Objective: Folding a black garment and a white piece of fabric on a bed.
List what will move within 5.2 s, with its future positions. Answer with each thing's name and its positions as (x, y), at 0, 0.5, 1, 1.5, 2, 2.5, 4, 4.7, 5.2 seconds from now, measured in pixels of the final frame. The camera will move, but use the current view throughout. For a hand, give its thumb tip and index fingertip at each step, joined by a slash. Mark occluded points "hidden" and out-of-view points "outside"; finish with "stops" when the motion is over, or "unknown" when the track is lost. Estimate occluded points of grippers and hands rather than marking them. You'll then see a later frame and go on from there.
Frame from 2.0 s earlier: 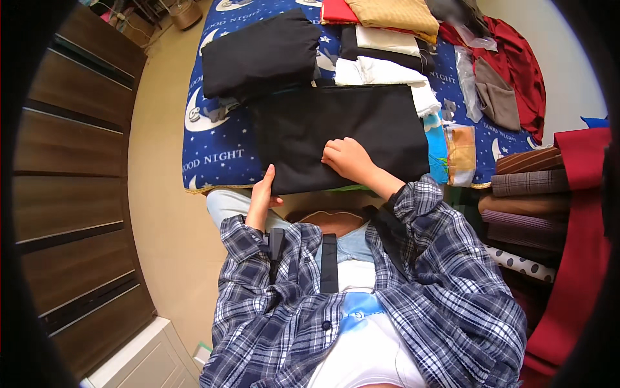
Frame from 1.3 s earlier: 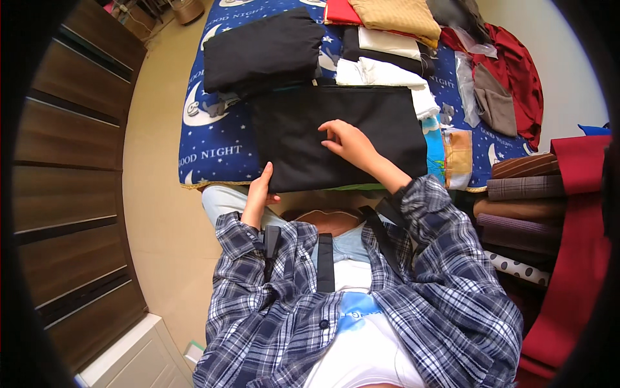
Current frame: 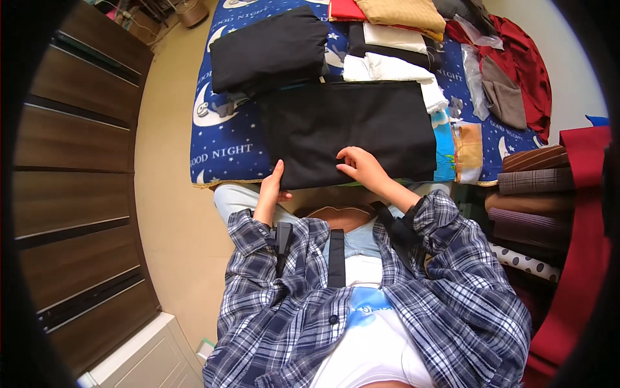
left hand: (279, 161)/(289, 176) (279, 161)/(289, 177) (278, 162)/(288, 176) (277, 163)/(287, 175) (281, 165)/(285, 170) (274, 164)/(281, 175) (278, 152)/(284, 153) (268, 144)/(271, 141) (267, 153)/(271, 161)
right hand: (339, 173)/(339, 161) (334, 163)/(334, 159) (403, 120)/(408, 115) (396, 124)/(403, 124) (345, 182)/(335, 152) (352, 181)/(340, 153) (433, 130)/(419, 131) (427, 131)/(422, 120) (399, 137)/(395, 134)

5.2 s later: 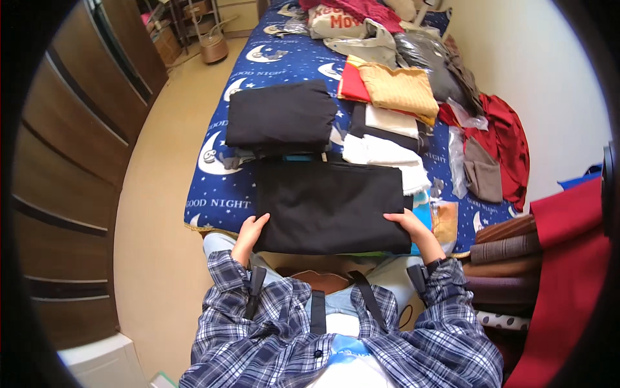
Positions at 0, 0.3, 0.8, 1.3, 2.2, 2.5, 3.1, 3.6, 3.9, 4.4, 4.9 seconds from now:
folded black garment: (332, 207) (341, 197) (290, 85) (312, 107) (293, 107) stops
frayed white fabric: (395, 159) (395, 159) (395, 159) (395, 159) (395, 159) (395, 159) (395, 159) (382, 182) (351, 210) (335, 221) (346, 215)
left hand: (265, 212)/(267, 219) (244, 207)/(260, 226) (249, 208)/(261, 230) (247, 208)/(260, 233) (263, 207)/(266, 217) (302, 199)/(284, 192) (294, 200)/(289, 206) (298, 208)/(294, 216) (325, 213)/(328, 219) (313, 222)/(318, 221) (290, 213)/(296, 212)
right hand: (386, 213)/(383, 210) (405, 197)/(403, 189) (298, 12)/(280, 26) (370, 96)/(368, 101) (398, 219)/(403, 209) (389, 215)/(399, 200) (407, 198)/(418, 178) (376, 205)/(376, 200) (332, 243)/(331, 235) (361, 226)/(374, 208) (405, 210)/(403, 210)

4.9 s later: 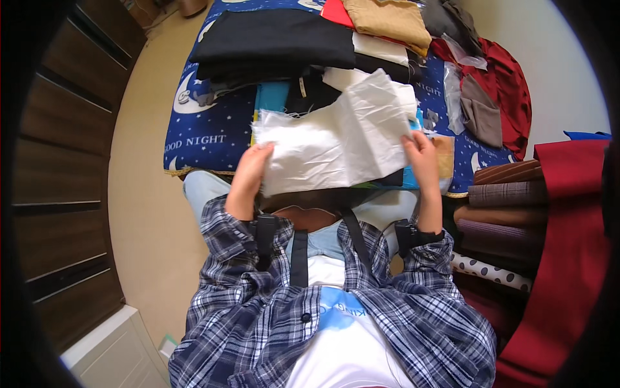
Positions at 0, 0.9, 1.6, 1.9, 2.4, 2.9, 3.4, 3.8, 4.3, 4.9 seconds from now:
frayed white fabric: (334, 141) (322, 154) (328, 153) (330, 155) (332, 156) (335, 52) (331, 158) (330, 153) (332, 150) (341, 139)
left hand: (273, 145)/(280, 144) (248, 152)/(247, 148) (263, 163)/(263, 158) (259, 169)/(256, 169) (263, 166)/(270, 159) (206, 91)/(207, 71) (257, 193)/(262, 186) (259, 189)/(263, 180) (272, 198)/(264, 183) (253, 162)/(246, 152)
right hand: (403, 140)/(401, 140) (401, 163)/(406, 152) (403, 153)/(402, 156) (406, 153)/(405, 159) (409, 142)/(404, 138) (487, 105)/(487, 96) (419, 190)/(414, 189) (416, 177)/(406, 176) (392, 131)/(395, 120) (410, 113)/(411, 115)

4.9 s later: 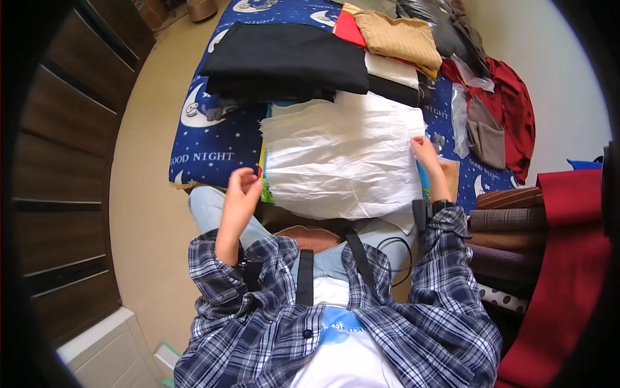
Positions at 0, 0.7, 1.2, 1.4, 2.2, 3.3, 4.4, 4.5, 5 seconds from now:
left hand: (258, 183)/(251, 172) (274, 155)/(268, 144) (283, 142)/(276, 139) (295, 136)/(297, 139) (297, 138)/(296, 134) (283, 144)/(284, 148) (281, 136)/(282, 135) (282, 136)/(283, 135) (277, 128)/(279, 136)
right hand: (409, 136)/(410, 139) (412, 140)/(414, 147) (406, 139)/(417, 132) (401, 136)/(413, 128) (396, 131)/(399, 119) (391, 120)/(390, 122) (407, 108)/(403, 109) (409, 108)/(404, 109) (413, 109)/(409, 113)

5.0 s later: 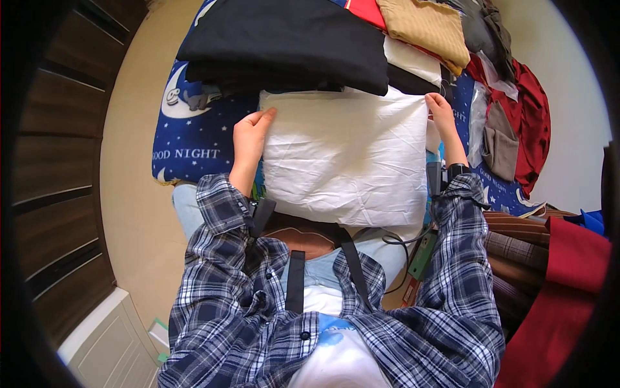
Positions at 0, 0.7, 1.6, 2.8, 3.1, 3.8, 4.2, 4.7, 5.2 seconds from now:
frayed white fabric: (344, 159) (347, 154) (350, 145) (346, 167) (346, 163) (342, 173) (345, 154) stops
left hand: (274, 109)/(276, 117) (277, 132)/(272, 136) (278, 159)/(283, 164) (277, 211)/(273, 187) (267, 212)/(279, 191) (268, 224)/(271, 210) (270, 204)/(260, 198) (256, 190)/(242, 181) (247, 187)/(236, 170)
right hand: (427, 95)/(423, 98) (423, 98)/(421, 101) (428, 164)/(420, 169) (422, 203)/(425, 192) (438, 193)/(428, 183) (436, 206)/(428, 204) (444, 191)/(435, 188) (434, 184)/(429, 181) (436, 181)/(436, 170)

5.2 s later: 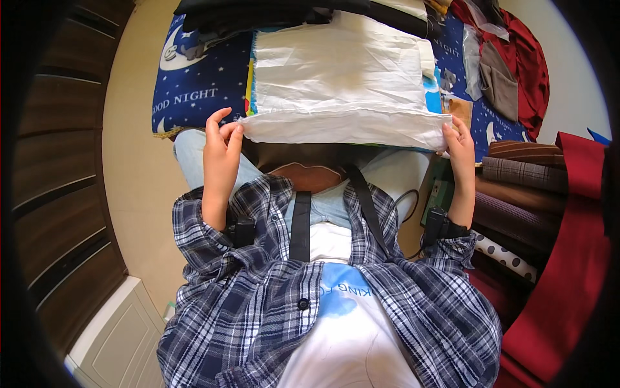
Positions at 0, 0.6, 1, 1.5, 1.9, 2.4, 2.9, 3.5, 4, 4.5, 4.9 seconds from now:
frayed white fabric: (342, 85) (337, 125) (340, 113) (340, 110) (338, 112) (339, 113) (340, 113) (340, 113) (342, 114) (341, 109) (341, 99)
left hand: (242, 127)/(231, 112) (243, 149)/(249, 149) (249, 134)/(260, 124) (257, 95)/(260, 76) (262, 92)/(253, 76) (255, 92)/(261, 84) (262, 81)/(270, 70) (266, 75)/(268, 78) (265, 82)/(255, 84) (275, 140)/(267, 145) (265, 114)/(270, 111)
right hand: (446, 124)/(444, 115) (438, 147)/(432, 151) (433, 124)/(428, 124) (420, 88)/(418, 86) (412, 93)/(413, 84) (421, 93)/(420, 89) (422, 91)/(418, 85) (423, 90)/(424, 88) (416, 92)/(424, 89) (413, 141)/(418, 146) (425, 120)/(421, 121)

